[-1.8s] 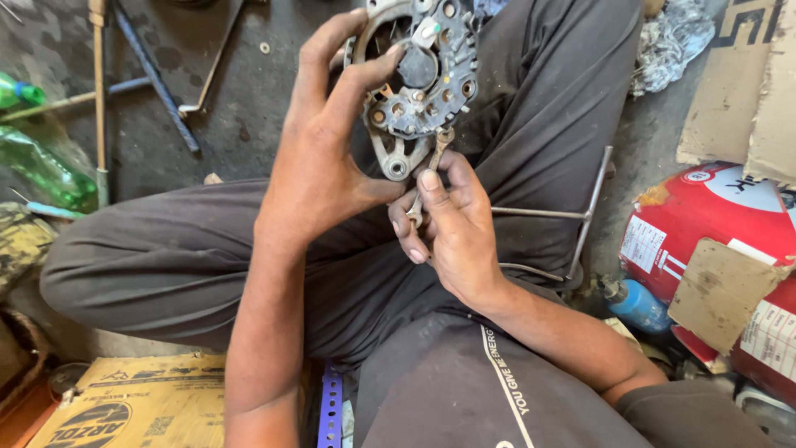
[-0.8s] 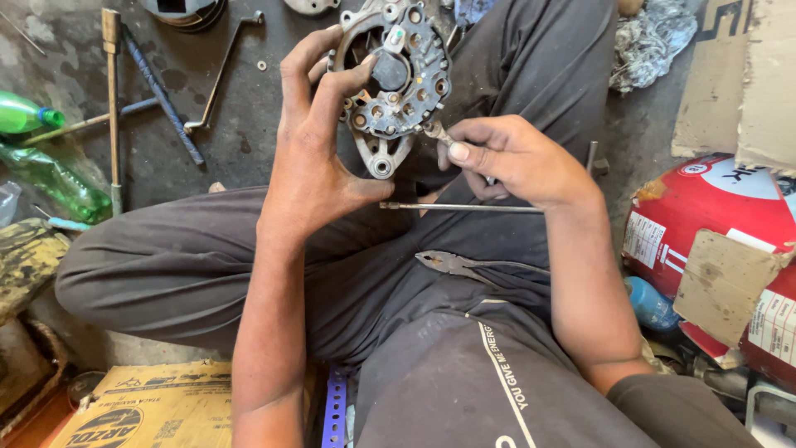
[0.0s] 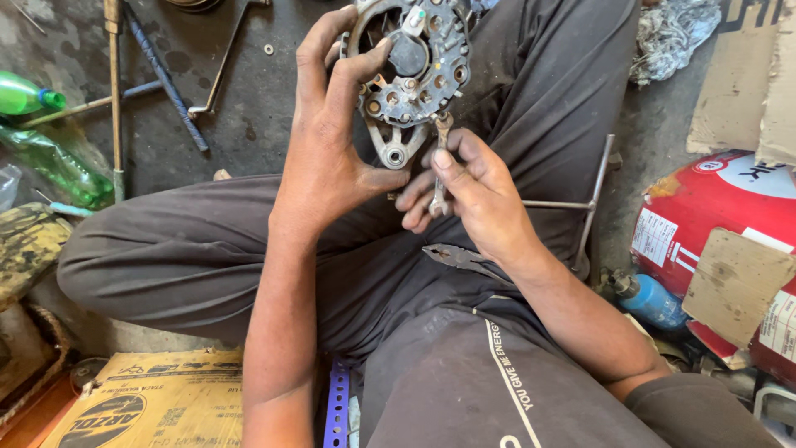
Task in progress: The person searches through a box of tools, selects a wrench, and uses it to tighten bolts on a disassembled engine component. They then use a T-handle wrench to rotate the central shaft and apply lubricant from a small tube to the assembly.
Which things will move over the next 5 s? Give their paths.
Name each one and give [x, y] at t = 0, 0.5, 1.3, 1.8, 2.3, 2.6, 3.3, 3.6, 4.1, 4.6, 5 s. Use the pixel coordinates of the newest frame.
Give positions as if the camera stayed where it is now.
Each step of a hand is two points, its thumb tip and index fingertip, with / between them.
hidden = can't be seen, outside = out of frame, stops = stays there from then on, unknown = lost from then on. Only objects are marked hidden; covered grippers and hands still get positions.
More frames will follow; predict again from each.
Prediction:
metal alternator housing with rectifier: [407, 59] [405, 72] [400, 82] [386, 104] [372, 114] [375, 102] [375, 105] [371, 104] [371, 111] stops
small open-ended wrench: [440, 165] [432, 170] [471, 169] [410, 200] [396, 203] [413, 186] [425, 183] [453, 163] [464, 172] [427, 192] [431, 182]
left hand: [415, 156]/[383, 51] [420, 159]/[383, 65] [403, 171]/[376, 84] [402, 192]/[360, 103] [385, 213]/[346, 109] [401, 189]/[343, 99] [406, 185]/[348, 76] [390, 184]/[345, 72] [405, 189]/[336, 84] [407, 192]/[335, 89] [399, 185]/[338, 93]
right hand: [441, 152]/[428, 161] [436, 152]/[421, 166] [461, 159]/[451, 170] [421, 181]/[405, 185] [405, 189]/[406, 200] [420, 166]/[420, 179] [427, 157]/[423, 173] [435, 146]/[443, 158] [449, 150]/[451, 159] [430, 165]/[428, 177] [415, 152]/[420, 170]

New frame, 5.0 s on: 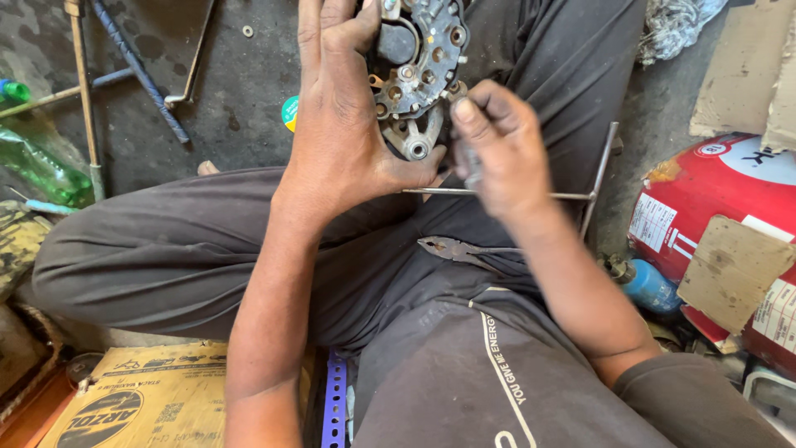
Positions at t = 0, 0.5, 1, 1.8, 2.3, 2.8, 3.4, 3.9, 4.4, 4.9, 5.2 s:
metal alternator housing with rectifier: [402, 50] [399, 39] [390, 54] [387, 55] [385, 64] [385, 61] [384, 65] [381, 56] [383, 51] [391, 54] [389, 43]
small open-ended wrench: [466, 134] [491, 132] [444, 147] [450, 148] [448, 151] [503, 140] [442, 151] [502, 110] [445, 141] [491, 92] [496, 105]
left hand: [427, 138]/[371, 16] [424, 139]/outside [423, 154]/[355, 23] [416, 155]/[348, 37] [411, 162]/[346, 43] [414, 159]/[347, 45] [408, 161]/[337, 29] [405, 151]/[341, 38] [404, 155]/[334, 17] [404, 155]/[346, 25] [413, 146]/[351, 11]
right hand: [452, 97]/[454, 121] [480, 107]/[481, 122] [450, 121]/[444, 138] [455, 122]/[453, 137] [443, 113]/[443, 136] [479, 123]/[483, 134] [444, 121]/[439, 140] [484, 102]/[496, 113] [452, 105]/[446, 122] [451, 87]/[459, 91] [481, 90]/[482, 93]

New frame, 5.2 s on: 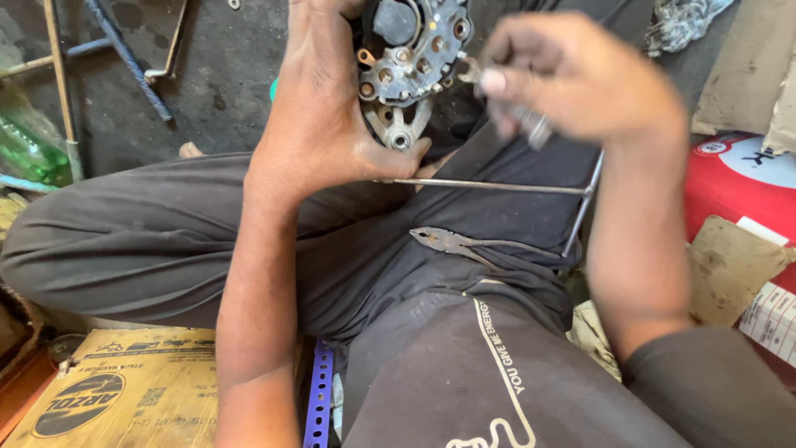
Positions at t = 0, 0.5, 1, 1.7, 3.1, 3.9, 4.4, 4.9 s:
metal alternator housing with rectifier: [399, 34] [401, 39] [404, 43] [414, 39] [408, 40] [390, 57] [384, 63] [398, 43]
small open-ended wrench: [504, 101] [440, 141] [442, 141] [496, 119] [459, 145] [431, 160] [428, 161] [494, 114]
left hand: [419, 140]/outside [422, 148]/[360, 6] [419, 150]/[358, 8] [425, 139]/[370, 4] [422, 148]/[366, 18] [406, 157]/[345, 37] [396, 164]/[335, 35] [418, 145]/[354, 21]
right hand: [490, 85]/[490, 88] [447, 115]/[448, 116] [457, 116]/[449, 117] [471, 89]/[481, 100] [467, 106]/[460, 120] [446, 134]/[437, 133] [442, 133]/[436, 134] [474, 91]/[477, 98]

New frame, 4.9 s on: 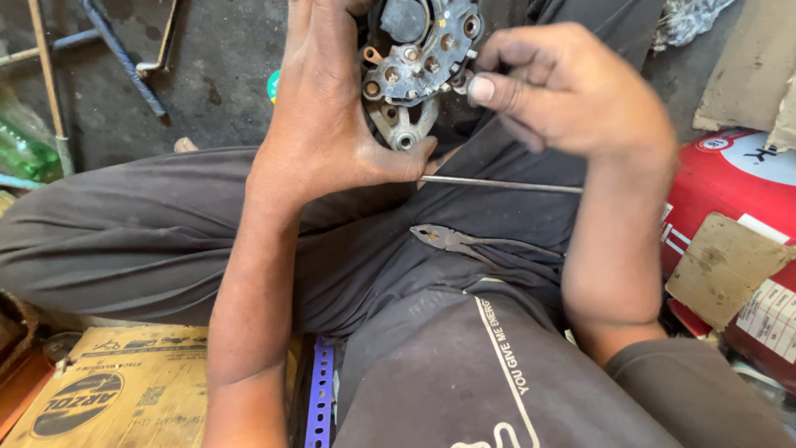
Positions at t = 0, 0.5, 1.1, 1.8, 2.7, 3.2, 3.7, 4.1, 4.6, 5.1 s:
metal alternator housing with rectifier: [408, 34] [406, 29] [395, 24] [395, 22] [410, 15] stops
small open-ended wrench: [500, 108] [456, 132] [501, 105] [482, 101] [444, 125] [471, 120] [478, 117] [513, 83] [463, 122] [535, 59]
left hand: [424, 137]/[366, 10] [409, 128]/outside [406, 125]/outside [403, 128]/outside [420, 119]/outside [415, 124]/outside [417, 127]/outside [413, 120]/outside [418, 119]/outside [413, 118]/outside
right hand: [482, 85]/[483, 91] [467, 102]/[462, 108] [483, 80]/[484, 85] [454, 65]/[458, 84] [458, 100]/[452, 94] [474, 96]/[468, 93] [472, 101]/[467, 98] [490, 68]/[494, 69] [470, 96]/[466, 93] [510, 55]/[507, 45]

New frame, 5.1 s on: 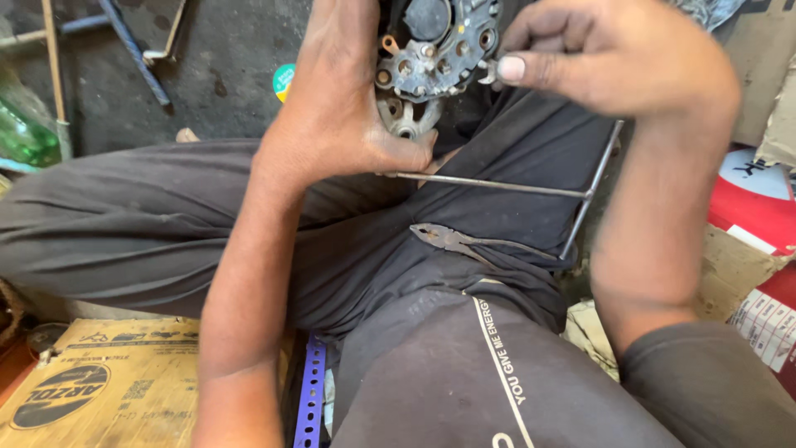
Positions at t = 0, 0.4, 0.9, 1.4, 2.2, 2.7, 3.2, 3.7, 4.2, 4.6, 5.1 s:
metal alternator housing with rectifier: [428, 31] [433, 26] [439, 22] [437, 23] [434, 25] [434, 24] [431, 19] [431, 17] [427, 18] [425, 19] [420, 10]
small open-ended wrench: [541, 77] [482, 131] [488, 126] [520, 93] [487, 124] [519, 87] [488, 122] [522, 82] [516, 104] [485, 129] [475, 132]
right hand: [517, 72]/[514, 62] [482, 107]/[480, 104] [495, 101]/[490, 101] [493, 81]/[491, 78] [487, 96]/[486, 98] [483, 75]/[491, 71] [481, 96]/[482, 99] [495, 75]/[496, 74] [511, 86]/[506, 87] [482, 105]/[478, 109] [471, 104]/[469, 116]

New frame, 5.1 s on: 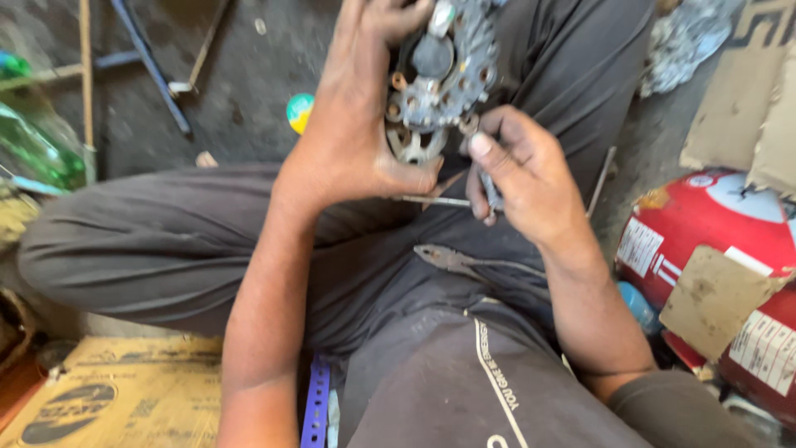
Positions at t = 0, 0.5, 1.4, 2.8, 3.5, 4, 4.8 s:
metal alternator housing with rectifier: [434, 62] [391, 117] [370, 141] [368, 145] stops
small open-ended wrench: [483, 164] [435, 182] [439, 165] [416, 201] [460, 171] [431, 202] [422, 206]
left hand: [430, 162]/[406, 30] [396, 189]/[376, 74] [376, 207]/[355, 106] [377, 210]/[349, 104] [375, 214]/[356, 108] stops
right hand: [479, 140]/[477, 149] [431, 157]/[418, 161] [412, 161]/[416, 163] [414, 177]/[407, 185] [442, 162]/[442, 173] [422, 180]/[416, 191] [412, 185]/[405, 199]

